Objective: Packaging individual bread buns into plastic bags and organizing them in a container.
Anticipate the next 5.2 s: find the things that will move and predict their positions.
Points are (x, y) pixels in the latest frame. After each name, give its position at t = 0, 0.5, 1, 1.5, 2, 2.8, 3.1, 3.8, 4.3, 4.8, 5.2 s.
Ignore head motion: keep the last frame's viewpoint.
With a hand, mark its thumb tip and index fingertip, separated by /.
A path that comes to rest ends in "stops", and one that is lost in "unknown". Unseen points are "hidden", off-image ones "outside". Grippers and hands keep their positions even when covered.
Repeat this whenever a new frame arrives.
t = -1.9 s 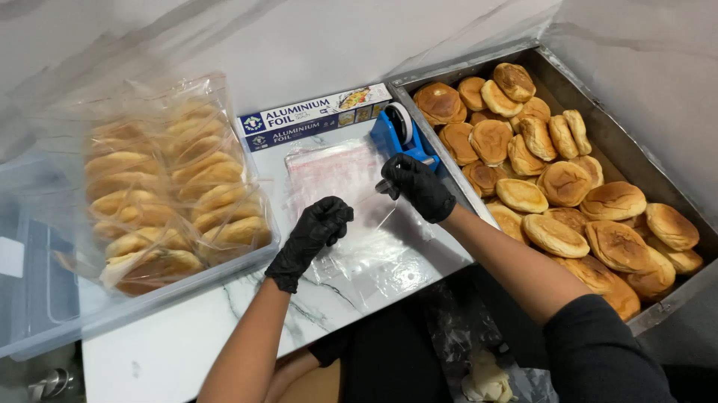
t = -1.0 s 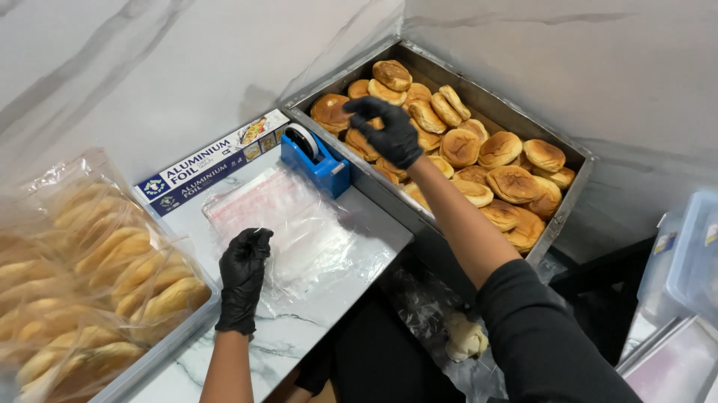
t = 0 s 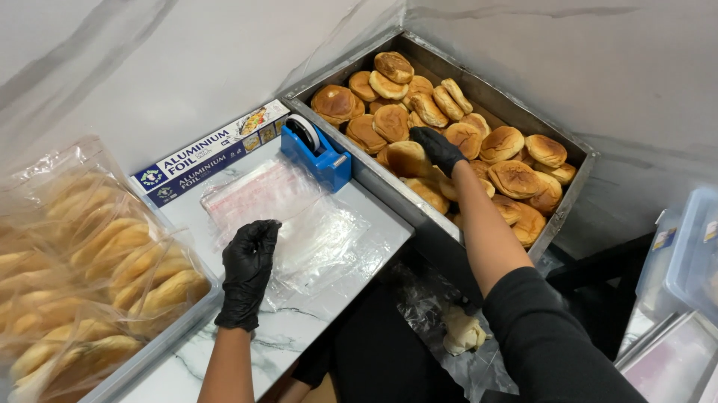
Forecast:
golden bread bun: (407, 158) (410, 168) (414, 158) (413, 159) (417, 136) (326, 162) (314, 197) (313, 200) (316, 204) (319, 214) (317, 224)
clear plastic bag: (314, 241) (318, 242) (319, 242) (323, 243) (322, 240) (338, 255) (338, 260) (333, 256) (335, 258) (326, 256) (332, 259)
left hand: (279, 226)/(269, 224) (281, 232)/(281, 227) (278, 235)/(277, 228) (287, 237)/(286, 227) (276, 232)/(281, 229) (308, 232)/(317, 231) (308, 244)/(327, 243) (294, 242)/(302, 238) (295, 242)/(302, 239) (292, 236)/(290, 233) (291, 232)/(289, 235)
right hand: (416, 136)/(412, 131) (389, 164)/(384, 143) (407, 150)/(421, 135) (404, 149)/(417, 138) (417, 120)/(420, 114) (337, 165)/(334, 133) (312, 183)/(306, 165) (326, 197)/(306, 170) (322, 224)/(307, 181) (328, 205)/(304, 192) (312, 213)/(294, 198)

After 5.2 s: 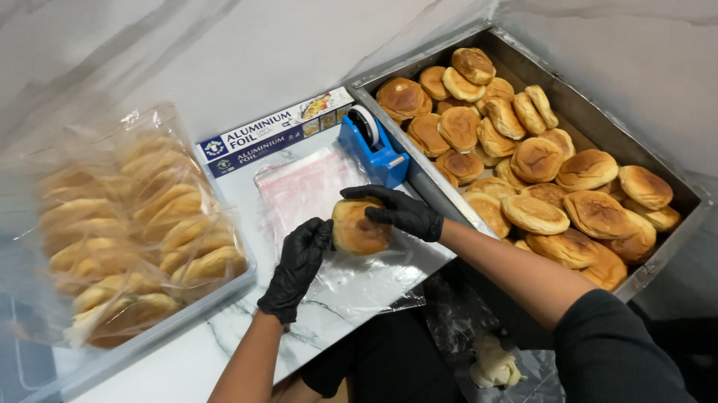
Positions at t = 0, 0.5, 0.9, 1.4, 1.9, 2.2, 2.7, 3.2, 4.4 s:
golden bread bun: (361, 226) (358, 225) (364, 253) (362, 209) (343, 202) (348, 208) (357, 180) (342, 200) (333, 198)
clear plastic bag: (370, 263) (368, 256) (365, 263) (359, 217) (346, 204) (351, 202) (358, 172) (346, 193) (341, 196)
left hand: (334, 227)/(331, 229) (328, 221)/(330, 224) (334, 222)/(333, 220) (271, 198)/(302, 186) (327, 214)/(323, 194) (331, 211)/(330, 193) (290, 208)/(311, 205) (352, 229)/(335, 210) (347, 222)/(319, 193)
right hand: (358, 214)/(343, 195) (360, 219)/(359, 208) (357, 242)/(355, 231) (370, 191)/(376, 188) (373, 190)/(373, 189) (367, 193)/(360, 189) (383, 177)/(361, 176) (363, 211)/(352, 193) (356, 210)/(350, 194)

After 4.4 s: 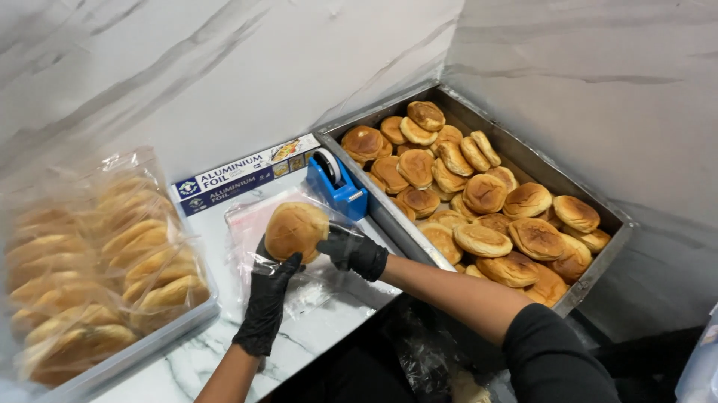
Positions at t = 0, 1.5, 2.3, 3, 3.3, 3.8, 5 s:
golden bread bun: (296, 232) (301, 223) (308, 215) (308, 223) (301, 254) (270, 244) (314, 243)
clear plastic bag: (303, 229) (307, 221) (317, 216) (321, 221) (312, 249) (281, 237) (316, 228)
left hand: (306, 252)/(281, 227) (319, 253)/(288, 214) (320, 264)/(301, 243) (258, 243)/(254, 223) (282, 242)/(275, 224) (255, 234)/(249, 225) (278, 246)/(274, 228)
right hand: (319, 243)/(314, 229) (321, 240)/(315, 221) (320, 242)/(310, 232) (331, 239)/(320, 236) (327, 255)/(318, 235) (382, 191)/(333, 203) (334, 215)/(321, 216)

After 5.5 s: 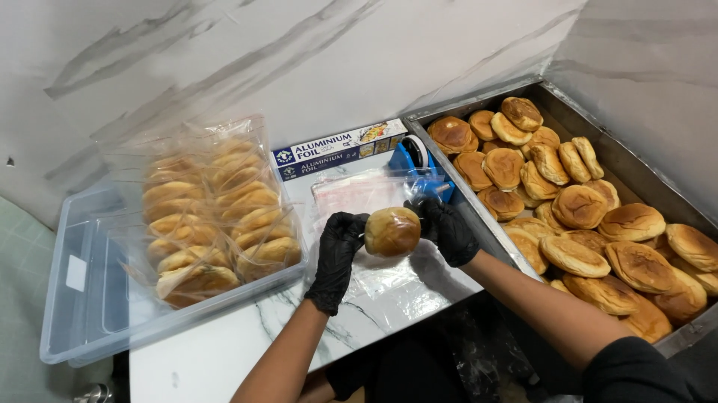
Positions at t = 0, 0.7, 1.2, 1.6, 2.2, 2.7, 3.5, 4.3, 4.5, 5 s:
golden bread bun: (393, 232) (358, 246) outside (96, 199) (92, 203) (90, 190) (98, 193) stops
clear plastic bag: (395, 218) (362, 224) outside (96, 186) (93, 192) (92, 182) (102, 186) stops
clear plastic bag: hidden hidden hidden hidden hidden hidden (372, 235) (387, 229) (391, 226) (389, 242)
left hand: (363, 220)/(356, 217) (351, 261)/(334, 224) outside (93, 199)/(80, 189) (63, 188)/(59, 185) (109, 211)/(122, 190) (380, 233)/(372, 203) (381, 217)/(391, 192) (362, 224)/(400, 201) (373, 220)/(362, 198)
right hand: (420, 206)/(404, 205) (408, 222)/(391, 226) (391, 247)/(388, 243) (388, 245)/(391, 248) (385, 247)/(390, 253) (387, 247)/(392, 254) (388, 240)/(385, 228) (411, 199)/(403, 179) (405, 199)/(399, 193) (407, 202)/(400, 194)

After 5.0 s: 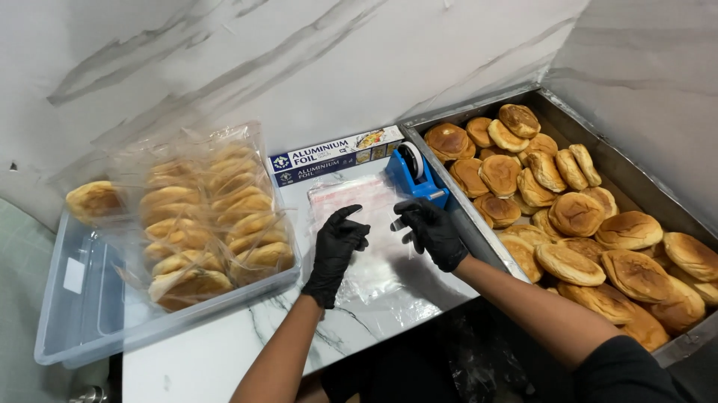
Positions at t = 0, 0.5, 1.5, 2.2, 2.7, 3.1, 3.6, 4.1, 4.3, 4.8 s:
golden bread bun: (570, 169) (570, 169) (570, 169) (570, 169) (566, 157) (562, 152) (546, 147) (515, 203) (521, 196) (416, 173)
golden bread bun: (585, 165) (585, 165) (585, 165) (585, 165) (585, 149) (580, 134) (542, 166) (576, 218) stops
clear plastic bag: (384, 252) (391, 253) (395, 252) (402, 258) (404, 252) (397, 253) (397, 254) (399, 259) (401, 257) (402, 268)
left hand: (369, 229)/(359, 207) (368, 228)/(359, 203) (357, 230)/(356, 221) (363, 229)/(369, 230) (363, 231)/(368, 228) (364, 228)/(365, 229) (366, 221)/(373, 222) (367, 227)/(373, 224) (371, 227)/(375, 222) (378, 227)/(390, 235)
right hand: (401, 211)/(395, 204) (401, 209)/(399, 202) (417, 202)/(414, 204) (567, 157)/(604, 150) (557, 166)/(573, 144) (570, 155)/(581, 138) (566, 142)/(569, 138) (506, 209)/(528, 175) (510, 199)/(540, 170) (420, 161)/(426, 137)

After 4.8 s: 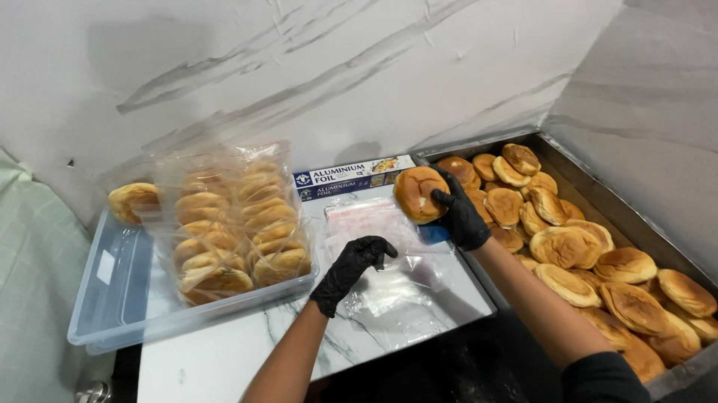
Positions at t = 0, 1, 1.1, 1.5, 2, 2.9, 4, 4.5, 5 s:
golden bread bun: (421, 194) (403, 211) (401, 212) (404, 236) (390, 241) (391, 256) (374, 273) (378, 268) (370, 276)
clear plastic bag: (404, 280) (407, 271) (406, 272) (406, 276) (397, 273) (392, 279) (376, 278) (380, 272) (374, 278)
left hand: (384, 240)/(395, 248) (379, 242)/(382, 244) (378, 241)/(382, 243) (368, 234)/(368, 230) (368, 229)/(365, 231) (375, 234)/(366, 242) (368, 229)/(359, 238) (365, 224)/(363, 234) (366, 225)/(367, 232)
right hand: (425, 183)/(431, 164) (412, 216)/(406, 192) (411, 217)/(404, 194) (405, 226)/(390, 214) (401, 243)/(393, 206) (400, 236)/(400, 232) (387, 254)/(388, 247) (392, 244)/(394, 239) (378, 278)/(375, 253)

